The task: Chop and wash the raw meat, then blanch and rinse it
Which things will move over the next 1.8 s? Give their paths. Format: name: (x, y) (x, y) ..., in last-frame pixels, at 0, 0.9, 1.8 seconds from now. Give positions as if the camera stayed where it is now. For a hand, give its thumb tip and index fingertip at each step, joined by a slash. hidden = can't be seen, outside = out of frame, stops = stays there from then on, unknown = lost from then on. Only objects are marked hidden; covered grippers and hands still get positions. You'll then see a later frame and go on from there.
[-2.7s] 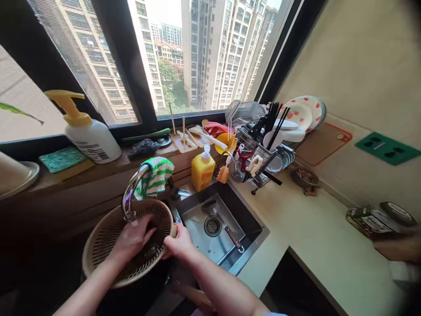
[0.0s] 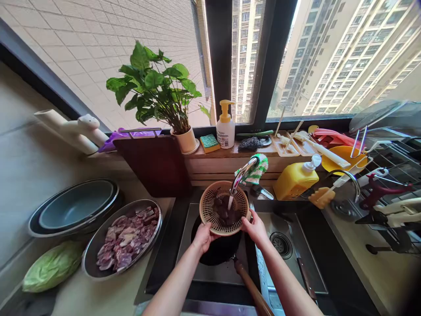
beige plastic colander: (224, 208) (218, 200) (227, 216)
dark meat pieces: (226, 211) (218, 203) (222, 221)
right hand: (244, 216)/(247, 207) (240, 208)/(240, 207) (262, 201)/(260, 191)

